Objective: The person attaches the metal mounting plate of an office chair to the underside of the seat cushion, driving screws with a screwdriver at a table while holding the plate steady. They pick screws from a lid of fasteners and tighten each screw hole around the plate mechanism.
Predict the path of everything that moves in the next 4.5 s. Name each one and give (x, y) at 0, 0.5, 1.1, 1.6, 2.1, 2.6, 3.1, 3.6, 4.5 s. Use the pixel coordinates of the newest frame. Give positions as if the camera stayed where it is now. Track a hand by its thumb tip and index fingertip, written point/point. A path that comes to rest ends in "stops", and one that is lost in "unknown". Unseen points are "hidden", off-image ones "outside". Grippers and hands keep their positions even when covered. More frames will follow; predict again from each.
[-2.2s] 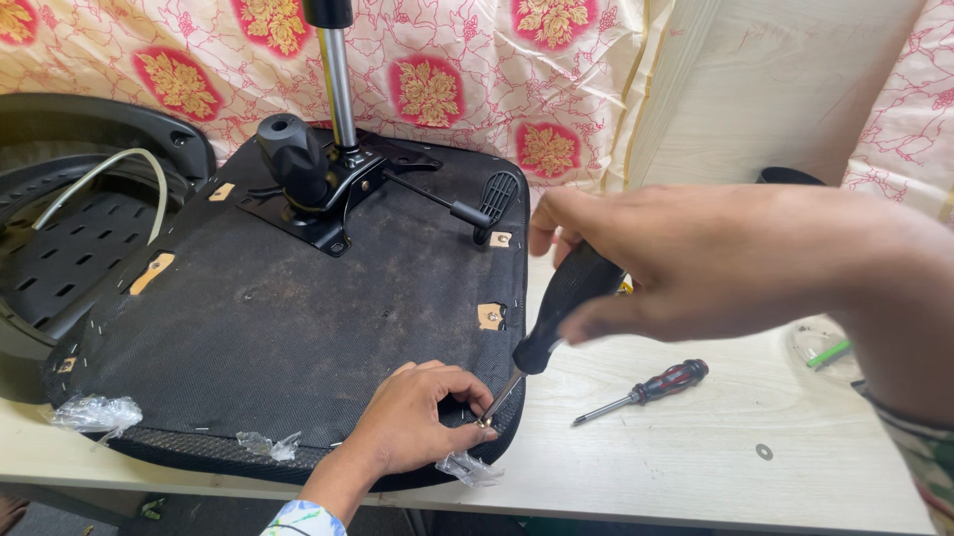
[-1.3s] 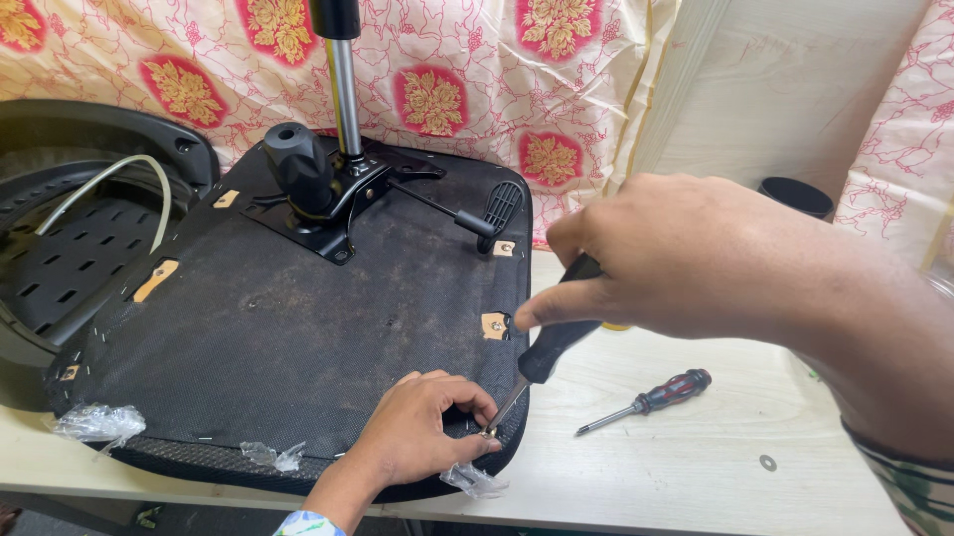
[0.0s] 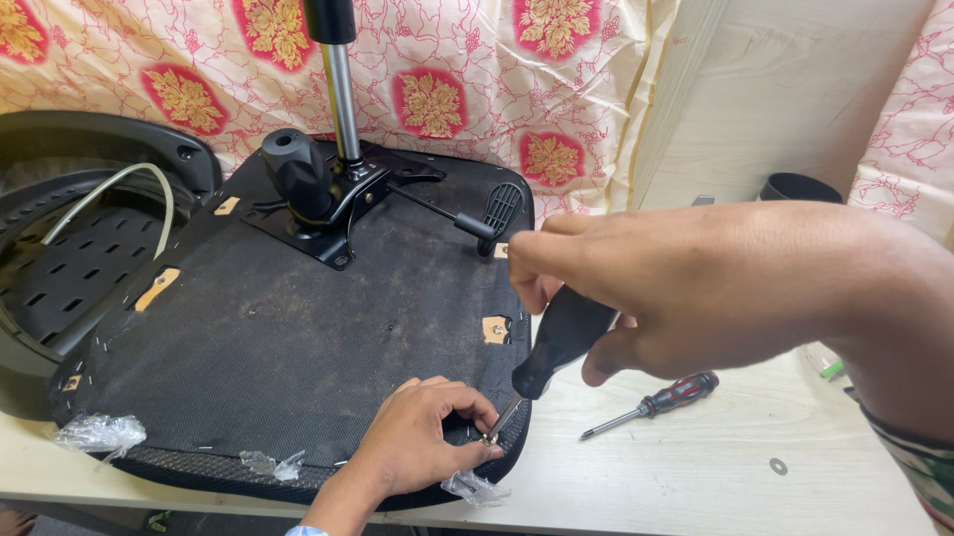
large black-handled screwdriver: (549, 351) (539, 353) (525, 351) (522, 339) (513, 342) (523, 345) stops
right hand: (580, 368)/(540, 309) (536, 334)/(565, 277) (496, 287)/(579, 292) (526, 324)/(564, 268) (511, 352)/(483, 299) (524, 366)/(464, 284) (493, 368)/(476, 261) (518, 317)/(572, 271) (547, 321)/(520, 291)

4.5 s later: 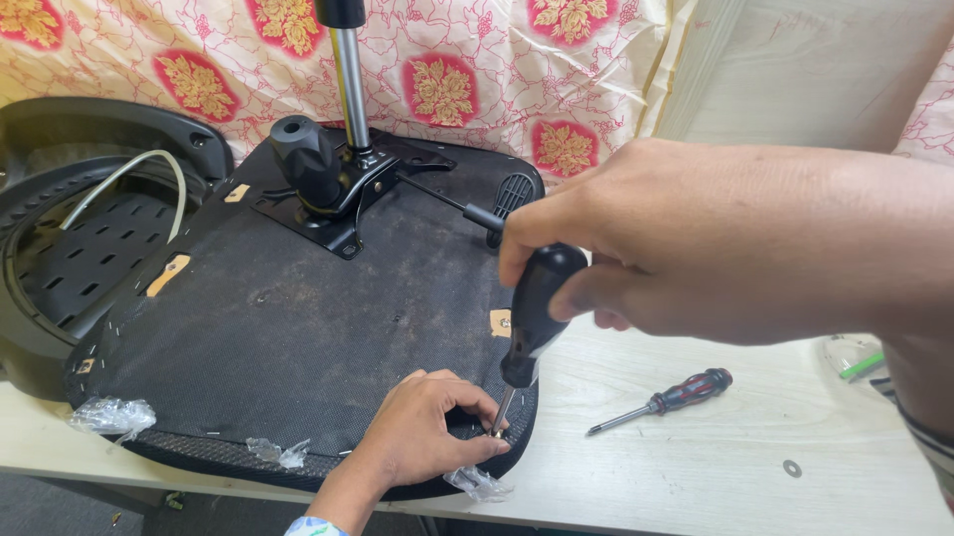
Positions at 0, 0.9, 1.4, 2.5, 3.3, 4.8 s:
left hand: (504, 453)/(489, 433) (504, 452)/(492, 432) (505, 451)/(495, 428) (505, 449)/(499, 432) (522, 485)/(520, 382) (528, 452)/(516, 365)
right hand: (553, 316)/(527, 284) (524, 302)/(515, 267) (531, 317)/(527, 255) (521, 315)/(521, 260) (587, 296)/(588, 273) (558, 351)/(547, 263)

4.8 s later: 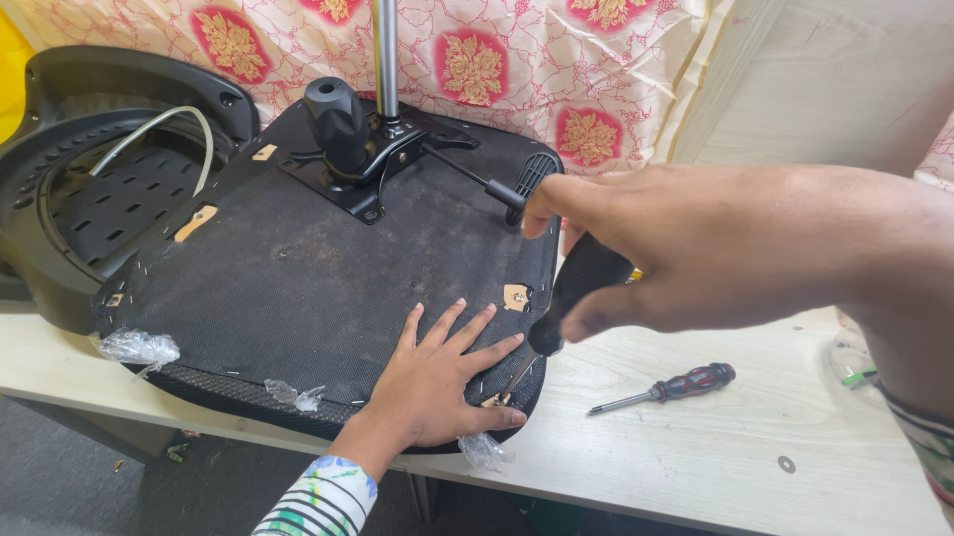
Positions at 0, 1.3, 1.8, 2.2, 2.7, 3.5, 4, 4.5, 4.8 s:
right hand: (571, 320)/(566, 238) (593, 326)/(578, 242) (550, 294)/(562, 234) (559, 249)/(640, 230) (571, 297)/(582, 245) (567, 292)/(610, 250) (581, 273)/(607, 233) (562, 309)/(522, 262) (558, 266)/(633, 248)

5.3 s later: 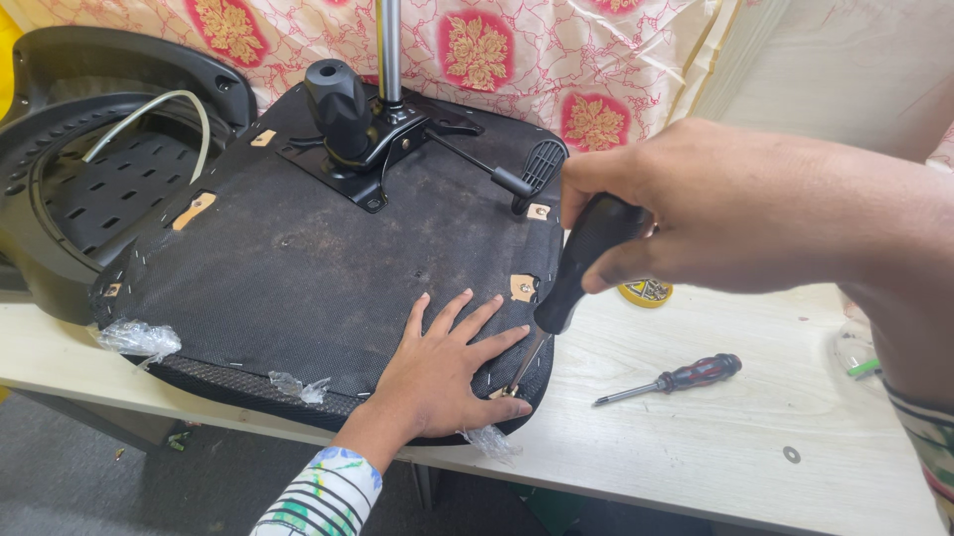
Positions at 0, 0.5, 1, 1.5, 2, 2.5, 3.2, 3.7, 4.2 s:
large black-handled screwdriver: (566, 292) (555, 306) (569, 297) (564, 297) (551, 305) (559, 294) stops
left hand: (531, 416)/(525, 334) (530, 414)/(521, 337) (530, 416)/(528, 345) (516, 414)/(506, 398) stops
right hand: (584, 283)/(589, 235) (576, 317)/(530, 246) (557, 257)/(588, 213) (589, 294)/(574, 237) (558, 284)/(578, 203) (577, 277)/(580, 218) (578, 302)/(560, 242) (571, 277)/(608, 212) (565, 306)/(555, 226)

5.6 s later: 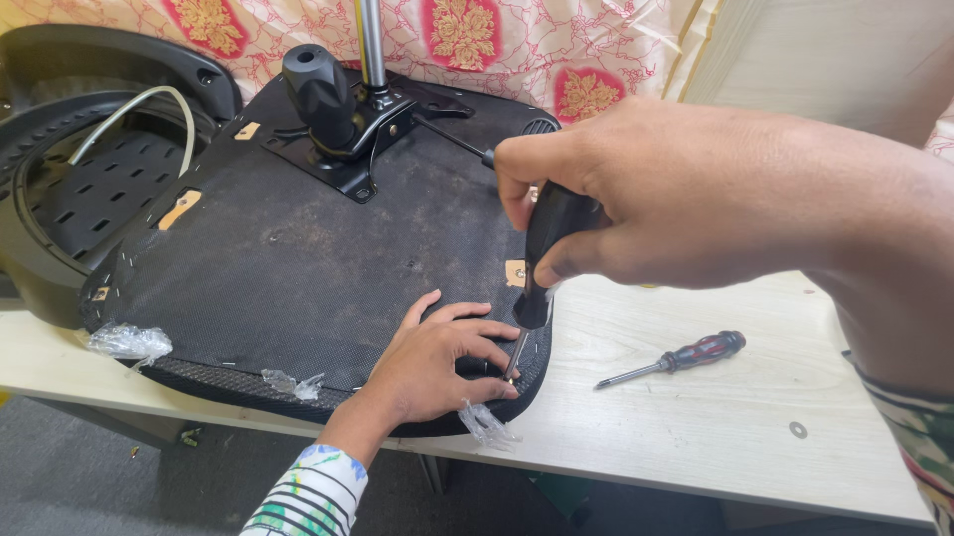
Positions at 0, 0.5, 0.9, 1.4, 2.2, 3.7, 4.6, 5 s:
left hand: (514, 401)/(505, 385) (524, 400)/(509, 384) (518, 406)/(507, 388) (522, 425)/(520, 336) (519, 424)/(518, 341) (532, 402)/(528, 349) (527, 400)/(519, 344) (525, 400)/(519, 343)
right hand: (555, 271)/(545, 221) (529, 241)/(609, 209) (555, 267)/(540, 207) (546, 280)/(566, 204) (526, 250)/(576, 200) (568, 270)/(546, 206) (527, 229)/(583, 203) (582, 276)/(547, 212)

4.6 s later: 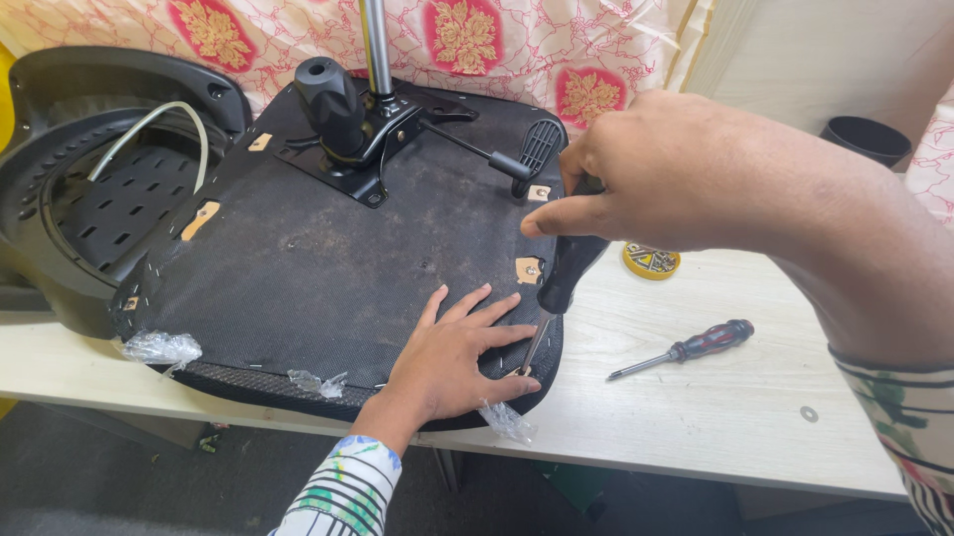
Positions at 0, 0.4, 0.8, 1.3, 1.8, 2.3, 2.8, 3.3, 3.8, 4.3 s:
right hand: (537, 226)/(590, 199) (592, 269)/(556, 210) (569, 263)/(563, 205) (567, 252)/(597, 197) (560, 269)/(542, 213) (552, 250)/(608, 205) (578, 268)/(567, 217) (553, 218)/(612, 196) (572, 266)/(539, 199) (558, 243)/(617, 210)

